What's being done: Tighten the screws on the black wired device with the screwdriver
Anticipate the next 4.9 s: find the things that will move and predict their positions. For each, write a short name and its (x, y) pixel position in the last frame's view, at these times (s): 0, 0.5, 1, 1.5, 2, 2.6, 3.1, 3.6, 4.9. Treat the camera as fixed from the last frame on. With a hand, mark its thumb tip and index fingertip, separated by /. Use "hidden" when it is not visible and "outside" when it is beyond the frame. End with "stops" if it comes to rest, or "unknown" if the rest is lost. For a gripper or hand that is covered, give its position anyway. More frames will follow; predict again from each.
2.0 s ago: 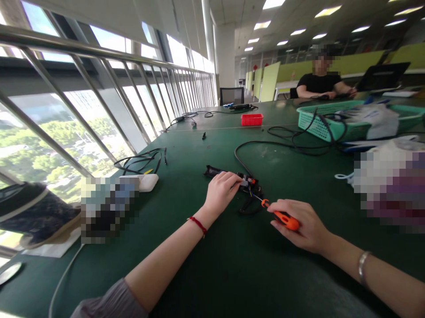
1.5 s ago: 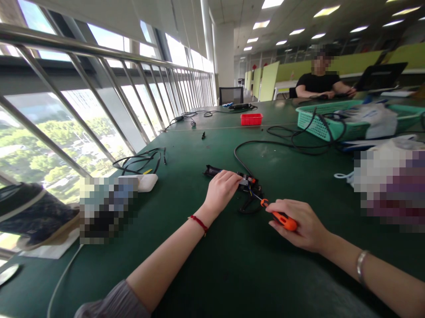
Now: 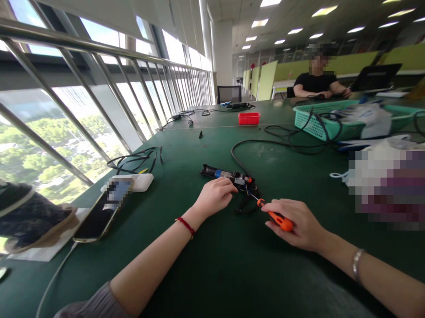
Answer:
orange and black screwdriver: (272, 213) (270, 213) (272, 215) (270, 218) (269, 219) (273, 189) (277, 198) stops
left hand: (228, 192)/(236, 195) (235, 197)/(239, 197) (238, 189)/(240, 190) (240, 188)/(241, 189) (241, 189)/(241, 190) (223, 182)/(224, 167) (223, 184)/(226, 173) stops
right hand: (268, 222)/(263, 215) (268, 222)/(262, 216) (272, 223)/(264, 217) (269, 228)/(263, 222) (268, 228)/(262, 222) (273, 197)/(271, 191) (278, 205)/(275, 197) (274, 204)/(270, 196) (285, 209)/(283, 192)

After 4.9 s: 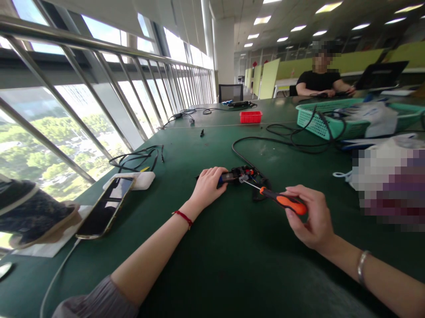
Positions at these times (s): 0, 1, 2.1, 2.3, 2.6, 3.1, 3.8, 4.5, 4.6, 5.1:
orange and black screwdriver: (276, 197) (277, 200) (270, 188) (270, 192) (271, 186) (272, 188) (271, 187) (270, 189) (271, 188) (270, 192)
right hand: (287, 208)/(285, 191) (288, 206)/(281, 197) (280, 199)/(284, 185) (281, 196)/(277, 190) (281, 193)/(282, 180) (283, 196)/(283, 181) (282, 197)/(284, 183) (281, 197)/(277, 187) (285, 195)/(277, 187) (284, 201)/(278, 189)

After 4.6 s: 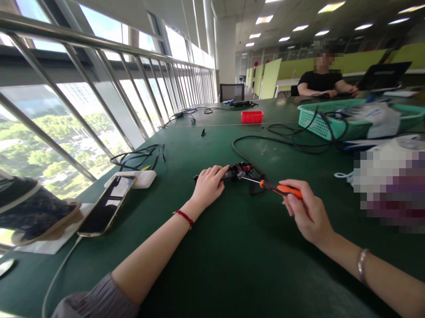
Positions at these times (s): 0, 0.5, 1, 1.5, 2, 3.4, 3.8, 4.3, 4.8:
right hand: (287, 195)/(279, 186) (286, 201)/(280, 189) (285, 201)/(282, 189) (284, 201)/(281, 187) (282, 201)/(282, 185) stops

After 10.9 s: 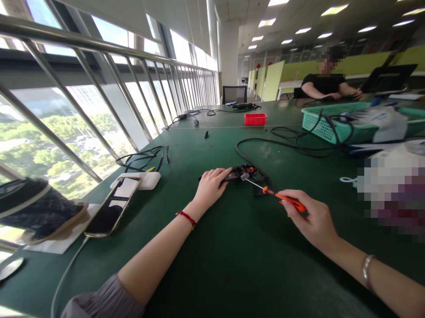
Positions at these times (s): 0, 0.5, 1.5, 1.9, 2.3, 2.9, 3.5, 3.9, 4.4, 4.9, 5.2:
right hand: (285, 202)/(279, 199) (284, 202)/(278, 194) (287, 203)/(284, 191) (286, 203)/(283, 191) (289, 200)/(282, 187) (292, 198)/(287, 182) (290, 197)/(284, 188) (288, 199)/(284, 188) (288, 199)/(287, 185) (287, 200)/(284, 191) (288, 201)/(289, 186)

